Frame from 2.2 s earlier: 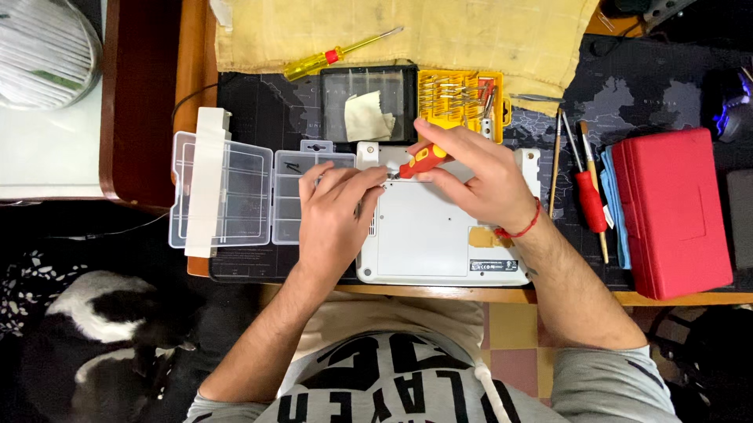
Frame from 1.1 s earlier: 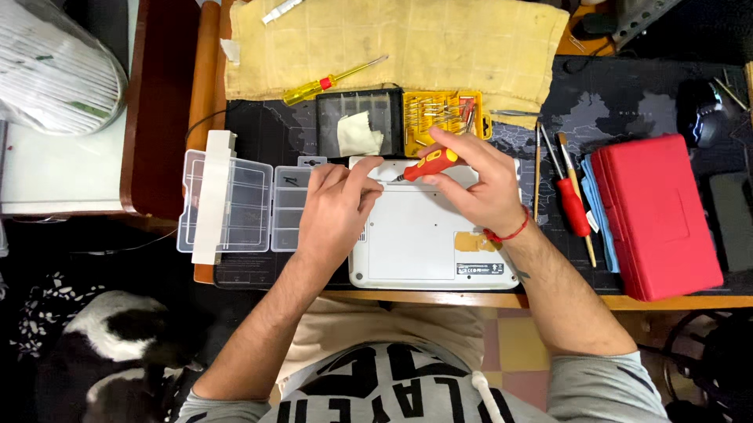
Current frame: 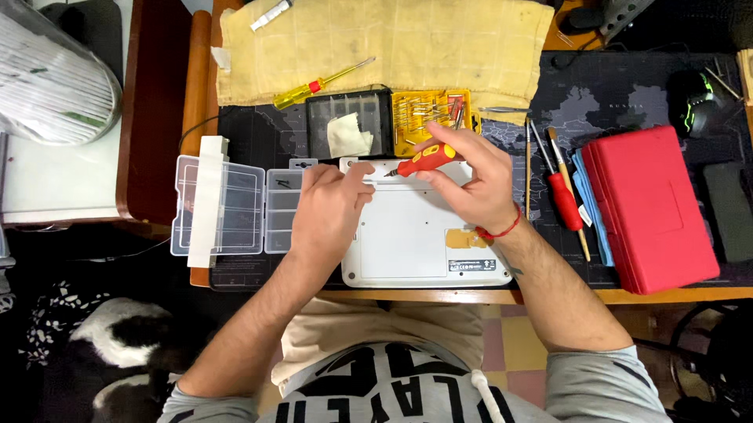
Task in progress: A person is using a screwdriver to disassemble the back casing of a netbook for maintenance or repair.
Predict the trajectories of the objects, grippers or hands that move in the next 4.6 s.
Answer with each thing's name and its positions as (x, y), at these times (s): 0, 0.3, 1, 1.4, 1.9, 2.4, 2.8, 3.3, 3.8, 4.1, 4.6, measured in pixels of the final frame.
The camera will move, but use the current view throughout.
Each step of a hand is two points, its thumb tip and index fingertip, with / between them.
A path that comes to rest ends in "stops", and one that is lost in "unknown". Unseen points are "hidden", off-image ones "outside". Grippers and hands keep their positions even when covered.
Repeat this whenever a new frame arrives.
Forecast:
red and yellow precision screwdriver: (425, 160) (418, 163) (409, 168) (410, 168) (408, 168) (397, 142) (405, 160) (403, 165) (400, 168) (395, 174) (393, 176)
left hand: (364, 194)/(368, 172) (368, 195)/(365, 176) (367, 198)/(370, 188) (367, 198)/(371, 185) (367, 199)/(363, 175) (376, 211)/(367, 202) (370, 212)/(366, 200) stops
right hand: (417, 168)/(429, 123) (412, 172)/(420, 126) (405, 179)/(405, 136) (406, 181)/(405, 137) (406, 180)/(405, 137) (391, 162)/(401, 96) (392, 175)/(394, 149) (390, 182)/(392, 156) (389, 184)/(390, 157) (387, 189)/(386, 160) (385, 191)/(388, 152)

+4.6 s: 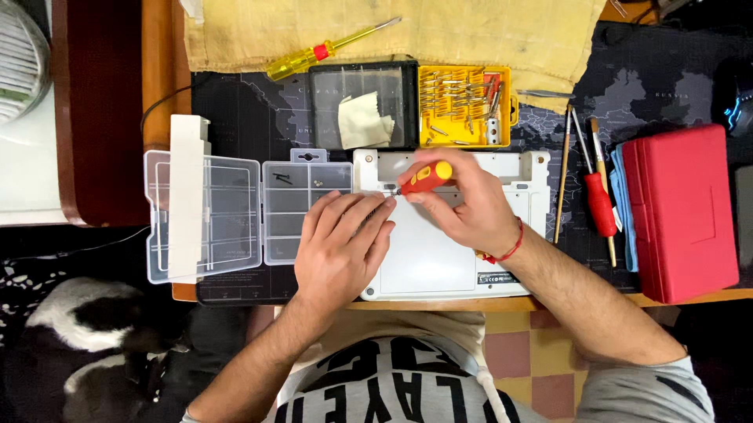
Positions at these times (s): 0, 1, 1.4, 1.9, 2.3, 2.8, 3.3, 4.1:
red and yellow precision screwdriver: (422, 180) (417, 176) (416, 185) (418, 191) (411, 196) (410, 193) (414, 188) (415, 176)
right hand: (410, 196)/(419, 151) (411, 192)/(409, 150) (413, 197)/(409, 165) (411, 203)/(425, 174) (408, 206)/(412, 187) (407, 203)/(409, 183) (410, 199)/(418, 173) (409, 190)/(425, 157)

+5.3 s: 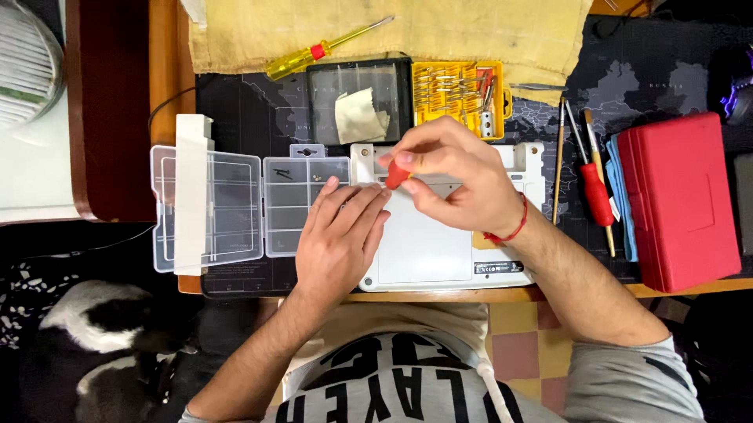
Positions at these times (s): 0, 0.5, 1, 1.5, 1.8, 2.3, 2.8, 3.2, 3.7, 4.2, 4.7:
left hand: (388, 211)/(387, 190) (387, 210)/(386, 190) (388, 211)/(387, 190) (387, 210)/(387, 190) (387, 211)/(387, 191) (387, 210)/(388, 190) (387, 212)/(385, 193) (382, 217)/(380, 203) stops
right hand: (403, 182)/(395, 163) (403, 180)/(406, 158) (401, 179)/(404, 150) (394, 190)/(397, 169) (397, 181)/(405, 157) (405, 184)/(403, 166) (401, 181)/(399, 169) (396, 189)/(405, 171) (401, 182)/(409, 164) (395, 187)/(404, 175) (397, 189)/(407, 169)

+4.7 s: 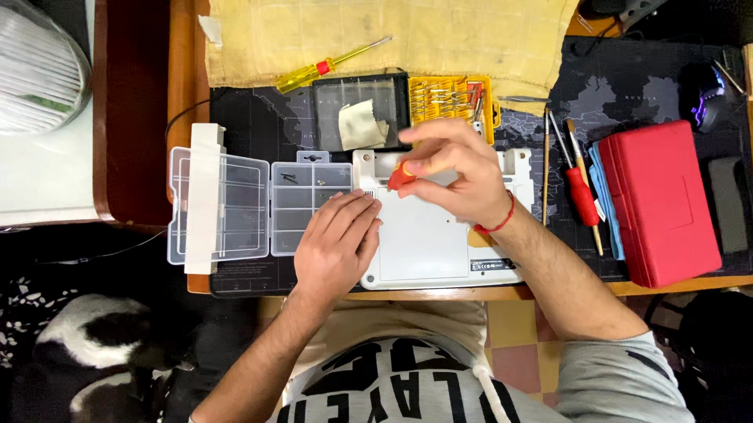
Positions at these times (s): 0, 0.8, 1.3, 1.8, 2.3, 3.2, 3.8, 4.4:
right hand: (397, 187)/(406, 167) (394, 193)/(407, 170) (400, 186)/(399, 176) (395, 191)/(409, 176) (406, 191)/(410, 179) (412, 182)/(408, 180) (404, 185)/(409, 166) (399, 185)/(394, 176)

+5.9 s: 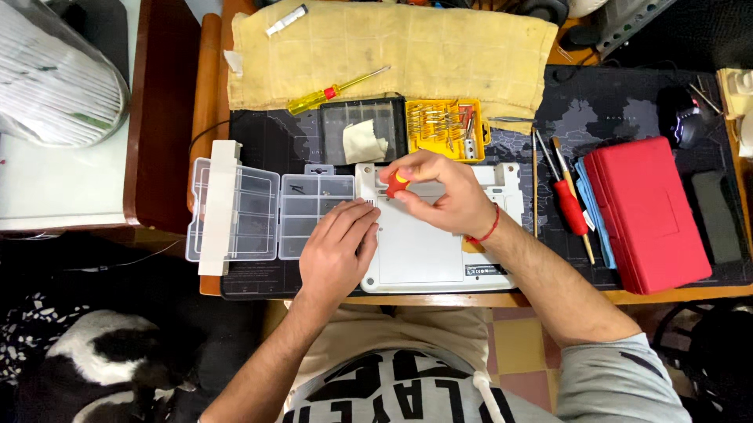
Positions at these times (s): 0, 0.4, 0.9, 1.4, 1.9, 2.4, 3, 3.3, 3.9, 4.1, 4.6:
red and yellow precision screwdriver: (397, 182) (398, 181) (394, 184) (399, 180) (407, 172) (425, 161) (401, 169) (357, 174) (347, 183) (345, 186) (354, 181)
left hand: (377, 223)/(377, 211) (376, 223)/(378, 211) (376, 224)/(378, 212) (376, 223)/(378, 212) (376, 224)/(379, 212) (392, 220)/(386, 202) (329, 235)/(328, 229) (323, 247)/(335, 237) (319, 247)/(334, 236) stops
right hand: (395, 196)/(396, 175) (398, 196)/(405, 174) (395, 192)/(389, 167) (392, 188)/(395, 167) (395, 182)/(405, 155) (416, 167)/(432, 137) (398, 177)/(403, 137) (355, 182)/(351, 153) (344, 193)/(339, 169) (341, 196)/(336, 172) (352, 188)/(348, 163)

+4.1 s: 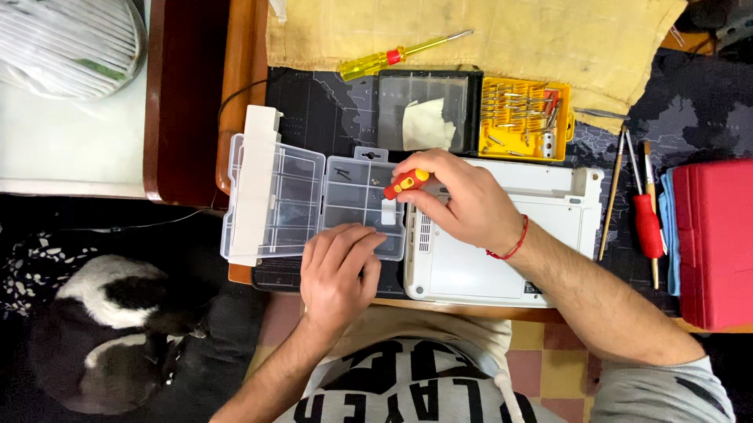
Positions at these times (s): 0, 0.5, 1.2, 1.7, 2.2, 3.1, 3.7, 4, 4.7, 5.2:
red and yellow precision screwdriver: (406, 183) (419, 180) (416, 181) (518, 170) (575, 193) (583, 186) (602, 186) (600, 188) (610, 194) (614, 194)
left hand: (364, 244)/(384, 236) (361, 244)/(381, 238) (363, 244)/(382, 240) (421, 234)/(430, 215) (505, 239)/(514, 217) (503, 229)/(508, 228) (501, 235)/(507, 237) (494, 233)/(506, 237) (507, 232)/(517, 236) (506, 228)/(507, 239)
right hand: (399, 195)/(398, 166) (415, 188)/(415, 158) (412, 191)/(412, 163) (531, 168)/(533, 137) (587, 193)/(588, 162) (594, 186)/(595, 159) (612, 186)/(620, 161) (604, 189)/(617, 162) (611, 196)/(624, 170) (613, 198)/(627, 172)

